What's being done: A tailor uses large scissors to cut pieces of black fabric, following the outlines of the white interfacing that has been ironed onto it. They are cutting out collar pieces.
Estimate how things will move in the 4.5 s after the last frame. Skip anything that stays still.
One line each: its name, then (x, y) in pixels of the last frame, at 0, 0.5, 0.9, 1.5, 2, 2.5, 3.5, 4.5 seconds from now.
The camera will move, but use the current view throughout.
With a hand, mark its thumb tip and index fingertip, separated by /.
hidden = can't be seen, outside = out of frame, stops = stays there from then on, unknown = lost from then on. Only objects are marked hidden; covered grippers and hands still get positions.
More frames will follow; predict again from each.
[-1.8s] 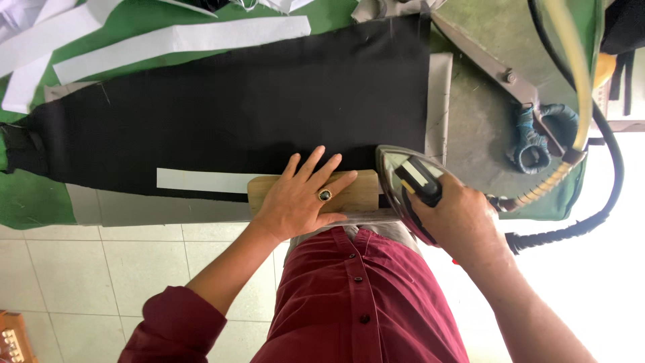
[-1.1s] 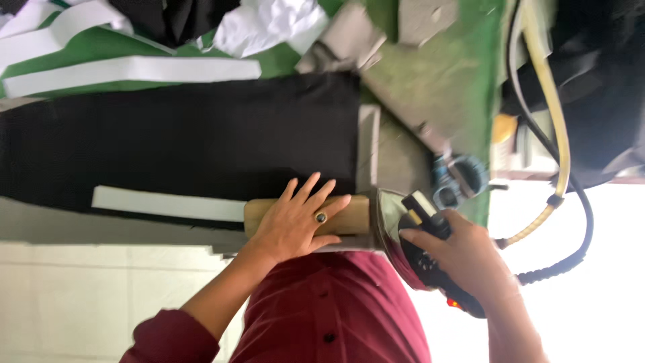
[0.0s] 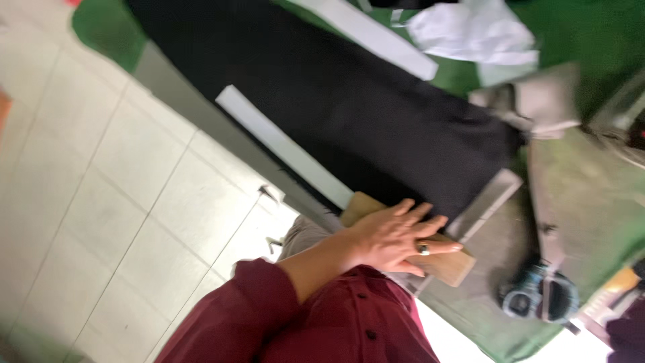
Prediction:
wooden block: (407, 239) (305, 163) (210, 80) outside stops
large black fabric piece: (328, 106) (328, 106) (328, 106) (310, 99) (313, 102) (298, 95) (275, 138) (285, 141)
left hand: (423, 279)/(459, 252) (311, 198)/(338, 166) (213, 106)/(228, 63) outside (172, 41)/(157, 39) (122, 9)/(125, 10) (237, 123)/(227, 90) (332, 177)/(328, 136)
right hand: outside (564, 231)/(545, 243) (389, 229)/(409, 226) (374, 232)/(382, 232) (428, 238)/(438, 255) (424, 244)/(421, 260) (357, 212)/(381, 201) outside

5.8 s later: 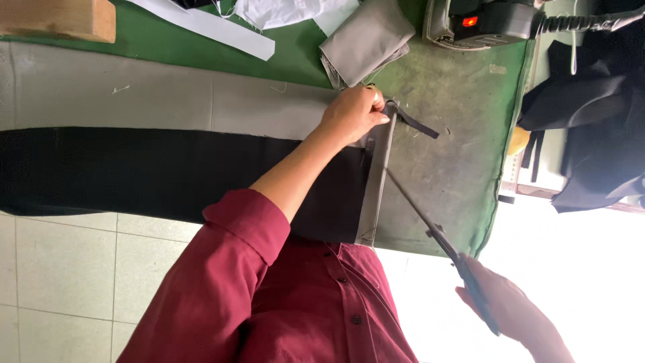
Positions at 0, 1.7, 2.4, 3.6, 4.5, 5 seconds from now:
steam iron: (479, 20) (441, 88) (110, 165) (335, 184) (220, 183) (349, 174)
large blue-handled scissors: (438, 234) (437, 155) stops
narrow black fabric scrap: (411, 120) (331, 9) stops
left hand: (387, 124)/(374, 126) (160, 194)/(125, 173) (27, 163)/outside (220, 194)/(198, 156) (143, 170)/(103, 140) (233, 188)/(209, 146)
right hand: (459, 295)/(459, 273) (392, 104)/(430, 93) (8, 176)/(61, 162) (308, 160)/(336, 183) (179, 198)/(224, 176) (342, 138)/(364, 164)

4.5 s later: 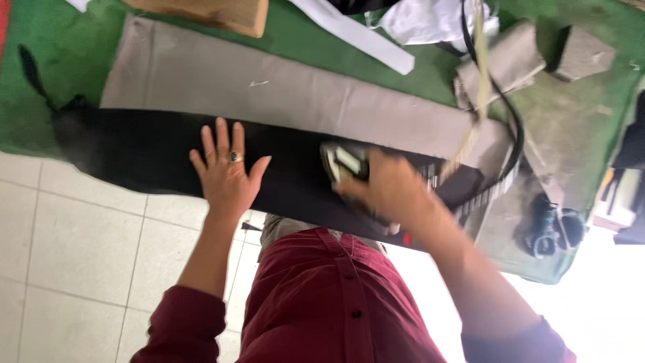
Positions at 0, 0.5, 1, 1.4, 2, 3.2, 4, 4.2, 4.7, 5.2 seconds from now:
steam iron: (371, 187) (497, 192) (351, 178) (209, 135) (306, 206) (448, 176) (638, 30) (612, 29) stops
long white interfacing strip with pointed end: (353, 33) (353, 33) (353, 33) (353, 33) (353, 33) (353, 33) (353, 33) (353, 33) outside (355, 131)
left hand: (270, 164)/(240, 130) (358, 191)/(343, 148) (225, 157)/(182, 132) (168, 163)/(129, 145) (181, 186)/(142, 170) (320, 23)/(320, 12) outside outside outside (378, 137)/(384, 122)
right hand: (335, 197)/(369, 180) (493, 156)/(511, 184) (302, 190)/(342, 170) (142, 140)/(183, 127) (278, 234)/(287, 214) (451, 173)/(463, 172) outside unknown

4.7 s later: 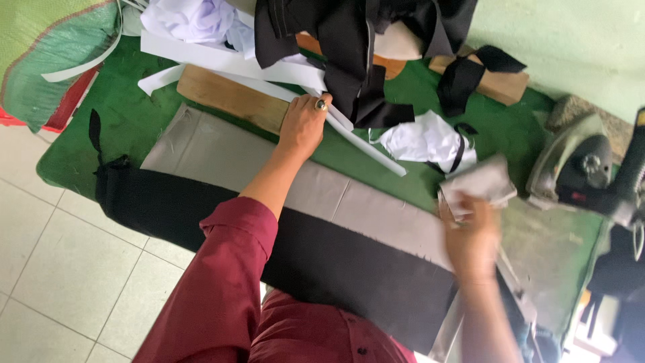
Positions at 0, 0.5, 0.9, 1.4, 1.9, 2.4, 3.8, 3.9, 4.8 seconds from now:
long white interfacing strip with pointed end: (322, 113) (339, 234) (300, 279) (332, 259) (335, 245) (332, 243) (413, 204) (416, 188) (413, 204)
small folded grey cloth: (478, 186) (480, 209) stops
left hand: (325, 114)/(331, 111) (353, 245)/(361, 231) (306, 297)/(322, 270) (290, 245)/(287, 230) (308, 238)/(307, 235) (351, 292)/(350, 258) (360, 251)/(351, 237) (389, 240)/(386, 218) (386, 279)/(389, 257)
right hand: (438, 213)/(462, 202) (437, 261)/(432, 264) (429, 297)/(425, 305) (431, 298)/(439, 291) (425, 282)/(439, 280) (414, 283)/(426, 279) (322, 303)/(341, 275) (330, 292)/(348, 270) outside/(543, 352)

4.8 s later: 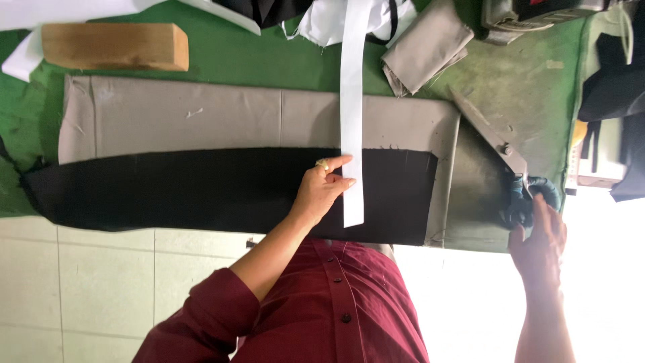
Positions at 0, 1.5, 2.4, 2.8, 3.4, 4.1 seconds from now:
large blue-handled scissors: (509, 153) (374, 249) (374, 249) (373, 249) (375, 249) (377, 235)
long white interfacing strip with pointed end: (352, 91) (363, 119) (361, 118) (361, 120) (361, 122) (360, 129)
left hand: (354, 184)/(352, 162) (363, 210)/(361, 184) (363, 211)/(362, 186) (364, 217)/(363, 191) (360, 178)/(359, 157) (361, 188)/(357, 161)
right hand: (522, 230)/(538, 199) (364, 298)/(363, 281) (365, 295)/(362, 284) (365, 284)/(361, 275) (367, 289)/(362, 281) (367, 281)/(373, 289)

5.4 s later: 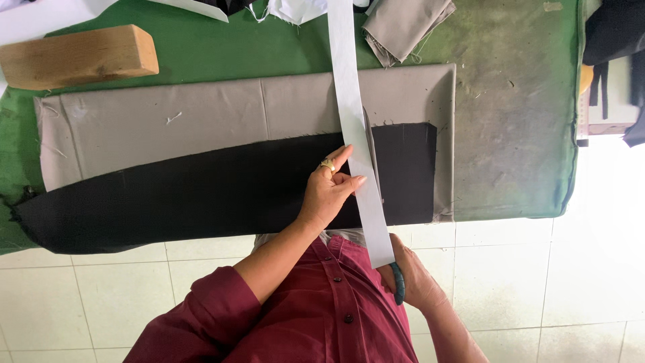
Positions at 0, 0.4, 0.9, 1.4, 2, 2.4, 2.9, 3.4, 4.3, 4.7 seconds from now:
large blue-handled scissors: (383, 214) (383, 214) (388, 226) (387, 224) (385, 220) (384, 214) (378, 209) (379, 202) (378, 190) (377, 188)
long white interfacing strip with pointed end: (352, 121) (352, 122) (354, 138) (353, 138) (355, 139) (356, 145) (353, 156) (359, 161) (367, 190) (366, 189)
left hand: (362, 183)/(353, 153) (362, 183)/(353, 152) (363, 187)/(353, 158) (358, 166)/(351, 139) (359, 168)/(352, 140) (361, 175)/(352, 147) (359, 167)/(348, 140) (353, 152)/(346, 124) (357, 163)/(346, 134) (357, 164)/(345, 136)
right hand: (377, 265)/(381, 260) (374, 264)/(382, 262) (385, 281)/(388, 276) (383, 282)/(387, 281) (381, 278)/(386, 274) (382, 273)/(378, 260) (374, 261)/(383, 264) (378, 260)/(383, 254) (376, 255)/(374, 238) (376, 255)/(373, 238)

